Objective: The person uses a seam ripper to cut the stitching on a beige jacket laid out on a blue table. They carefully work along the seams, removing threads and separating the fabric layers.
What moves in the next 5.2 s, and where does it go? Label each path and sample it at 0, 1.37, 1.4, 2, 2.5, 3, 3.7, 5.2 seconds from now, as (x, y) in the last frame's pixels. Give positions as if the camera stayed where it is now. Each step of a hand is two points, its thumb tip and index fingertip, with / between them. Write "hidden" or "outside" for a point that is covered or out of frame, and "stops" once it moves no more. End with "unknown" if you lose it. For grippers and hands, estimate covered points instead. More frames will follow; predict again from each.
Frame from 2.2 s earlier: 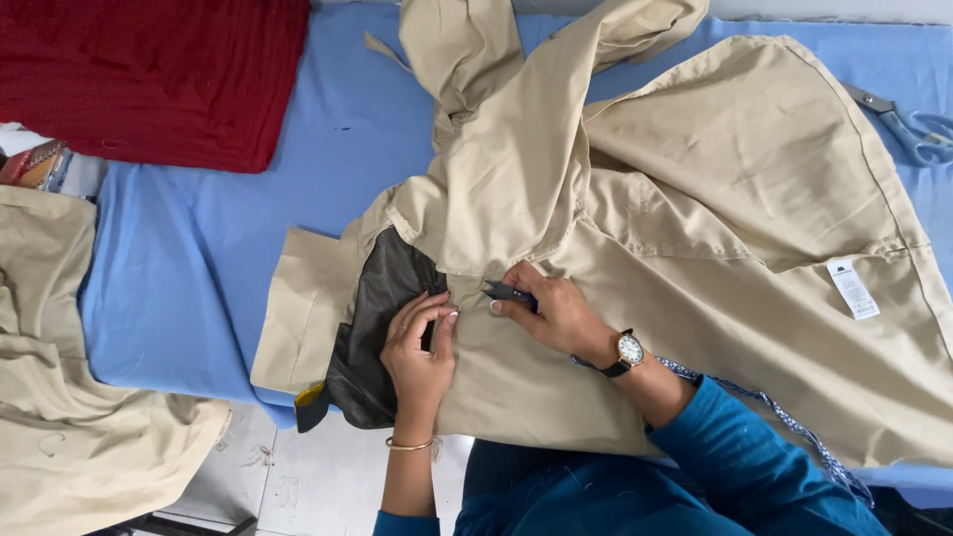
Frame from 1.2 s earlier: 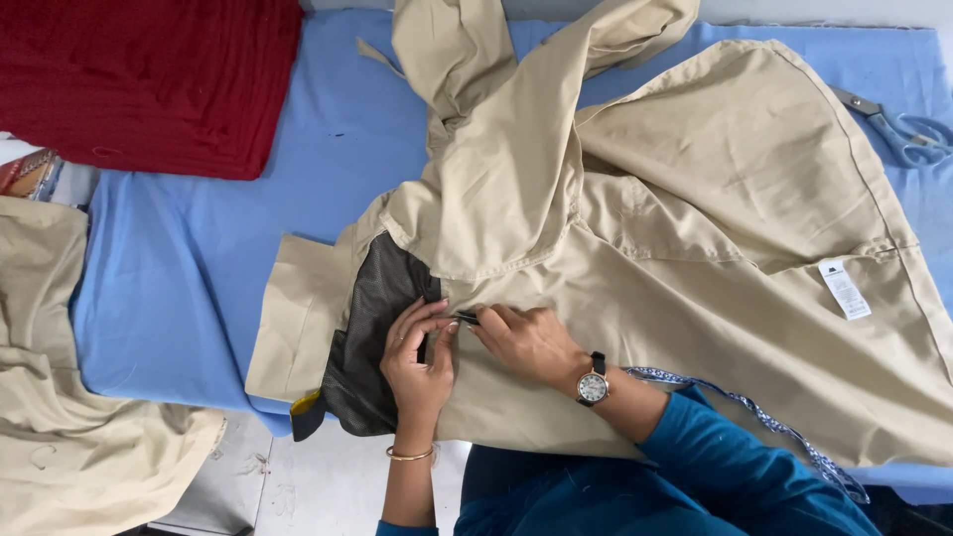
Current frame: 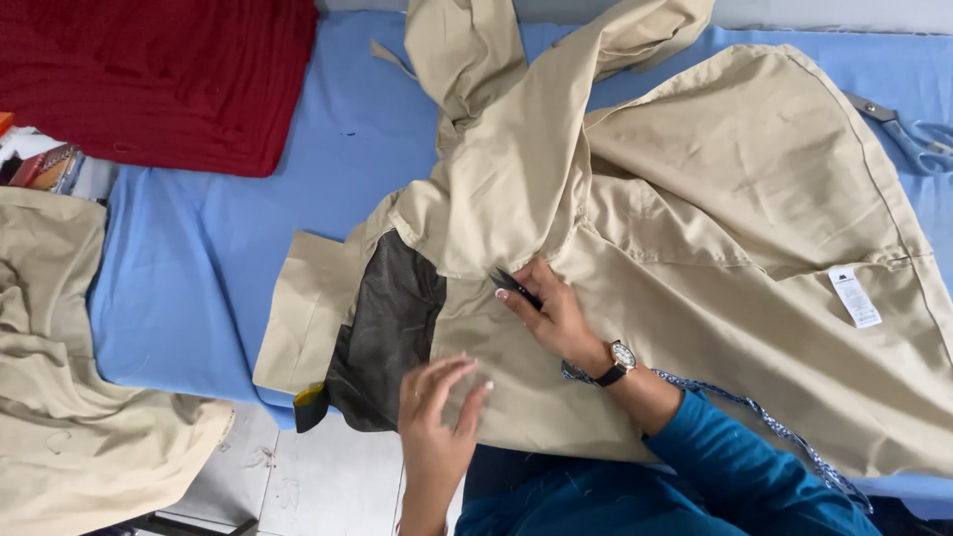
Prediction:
black thread snips on a blue braided cord: (515, 287) (483, 316) (483, 315) (527, 282) (528, 258) (527, 259) (526, 258) (487, 268)
left hand: (489, 390)/(477, 370) (468, 311)/(466, 318) (468, 311)/(466, 318) (449, 393)/(458, 398) (469, 312)/(456, 301) (465, 274)/(463, 276) (465, 278)/(453, 274) (435, 259)/(433, 266)
right hand: (502, 292)/(516, 289) (489, 323)/(505, 323) (489, 323)/(504, 323) (515, 289)/(525, 284) (527, 265)/(534, 261) (526, 267)/(530, 260) (529, 265)/(531, 260) (469, 273)/(465, 253)

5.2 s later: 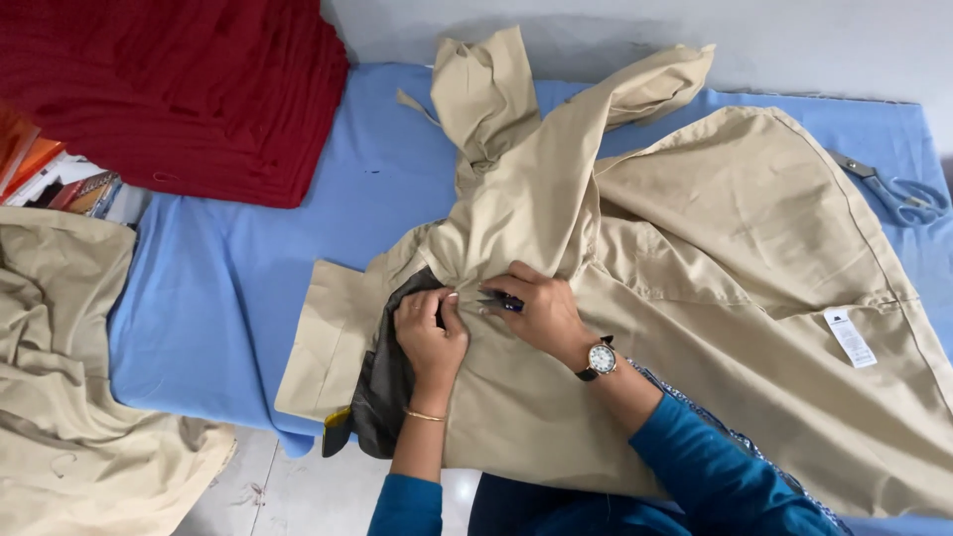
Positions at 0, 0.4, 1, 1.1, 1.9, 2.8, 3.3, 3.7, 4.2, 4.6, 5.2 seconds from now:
black thread snips on a blue braided cord: (505, 301) (517, 294) (516, 299) (515, 301) (509, 309) (497, 307) (523, 282) stops
left hand: (456, 291)/(453, 297) (456, 287)/(452, 292) (479, 297)/(482, 298) (476, 298)/(479, 300) (476, 297)/(479, 298) (479, 297)/(481, 300) (448, 450)/(451, 464) (433, 323)/(426, 308) (423, 271)/(419, 262) (409, 271)/(406, 268) (416, 270)/(417, 264)
right hand: (488, 305)/(485, 286) (499, 297)/(498, 291) (498, 300)/(501, 293) (499, 300)/(501, 294) (502, 319)/(511, 311) (496, 314)/(516, 320) (518, 291)/(540, 304) (519, 289)/(521, 302) stops

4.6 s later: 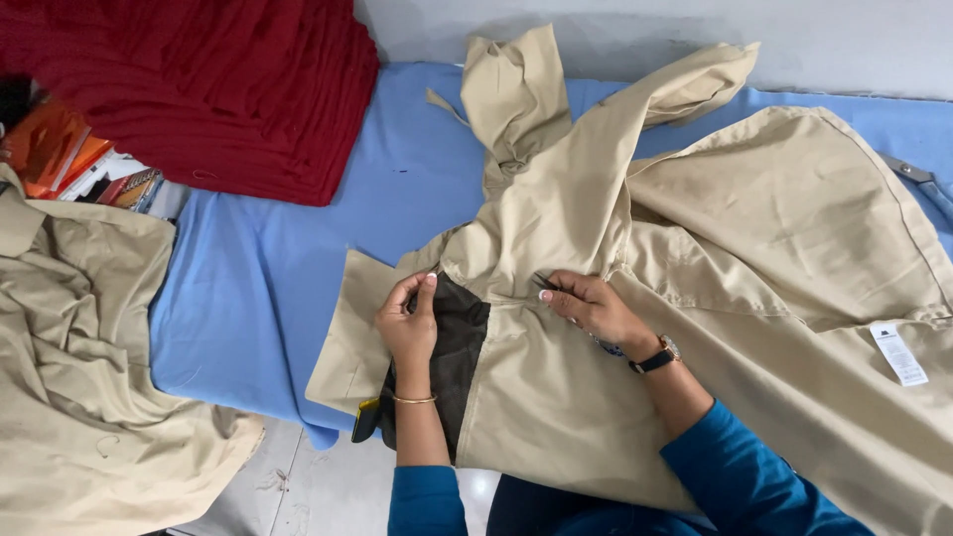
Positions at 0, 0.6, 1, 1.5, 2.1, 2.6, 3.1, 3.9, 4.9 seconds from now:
black thread snips on a blue braided cord: (545, 283) (545, 284) (540, 292) (463, 284) (468, 285) (466, 285) (465, 286) (493, 279) (499, 274)
left hand: (435, 274)/(431, 270) (442, 273)/(442, 267) (432, 272)/(431, 266) (439, 277)/(436, 273) (444, 278)/(441, 282) (446, 279)/(442, 282) (444, 278)/(442, 281) (439, 284)/(445, 283) (350, 298)/(348, 319)
right hand: (546, 293)/(548, 306) (544, 293)/(548, 306) (523, 299)/(532, 301) (455, 290)/(473, 290) (459, 289)/(475, 289) (461, 290)/(476, 291) (464, 289)/(476, 293) (482, 276)/(487, 284) (488, 275)/(493, 278)

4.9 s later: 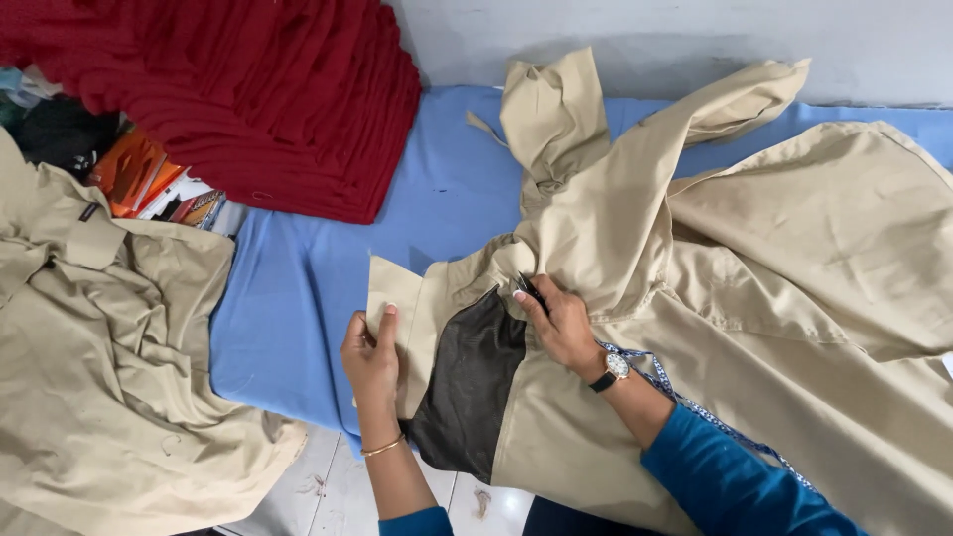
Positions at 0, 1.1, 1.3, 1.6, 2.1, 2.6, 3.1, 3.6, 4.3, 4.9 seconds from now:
black thread snips on a blue braided cord: (532, 293) (455, 338) (457, 344) (480, 348) (463, 352) (457, 343) (457, 342) (481, 315) stops
left hand: (388, 314)/(385, 334) (416, 333)/(418, 336) (414, 331)/(417, 338) (422, 334)/(423, 337) (455, 343)/(451, 341) (434, 335)/(433, 330) (440, 338)/(437, 335) (320, 395)/(316, 401) (371, 277)/(366, 268) (378, 265)/(376, 261)
right hand: (521, 294)/(526, 297) (436, 332)/(438, 328) (440, 342)/(441, 342) (460, 346)/(461, 347) (449, 352)/(447, 349) (453, 351)/(460, 342) (453, 346)/(460, 347) (477, 324)/(486, 336) stops

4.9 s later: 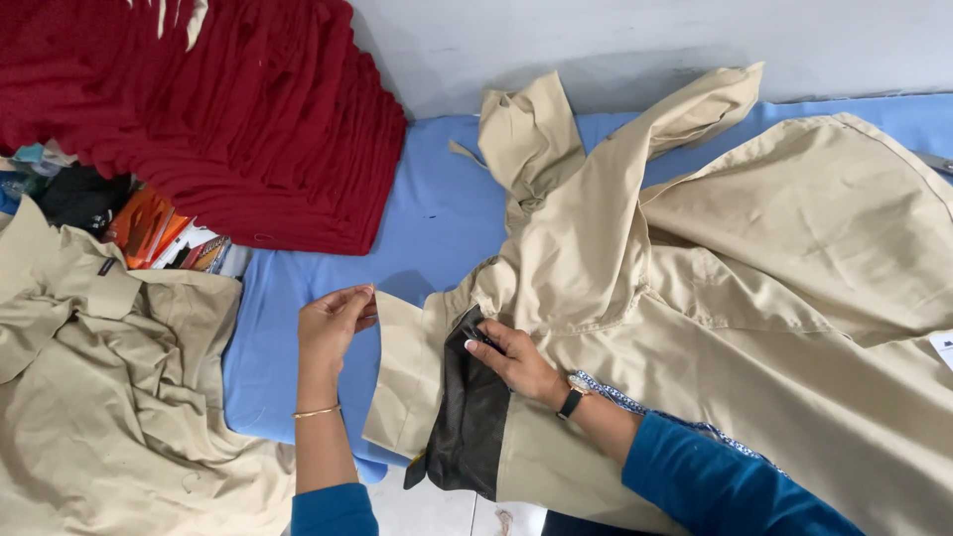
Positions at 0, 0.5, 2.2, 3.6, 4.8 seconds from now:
black thread snips on a blue braided cord: (479, 337) (481, 338) (480, 338) (549, 357) (549, 353)
left hand: (371, 292)/(370, 288) (373, 291)/(373, 288) (254, 515)/(219, 497) (531, 399)/(530, 397) (500, 342)/(499, 340)
right hand: (472, 343)/(474, 348) (470, 343)/(473, 349) (468, 345)/(470, 349) (525, 370)/(543, 375) (530, 364)/(532, 373)

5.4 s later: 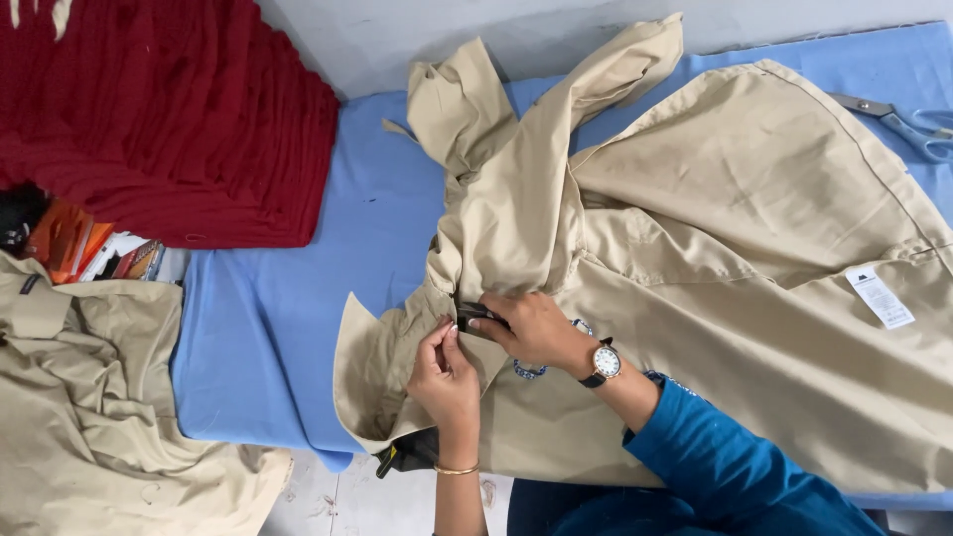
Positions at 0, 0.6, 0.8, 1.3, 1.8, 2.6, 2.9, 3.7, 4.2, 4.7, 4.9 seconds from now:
black thread snips on a blue braided cord: (476, 311) (477, 330) (473, 330) (479, 325) (479, 305) (485, 307) (483, 310) stops
left hand: (450, 323)/(449, 323) (453, 327)/(454, 329) (453, 326)/(454, 329) (456, 327)/(457, 330) (464, 371)/(474, 356) (455, 356)/(461, 335) (452, 344)/(465, 316) (455, 319)/(470, 306) stops

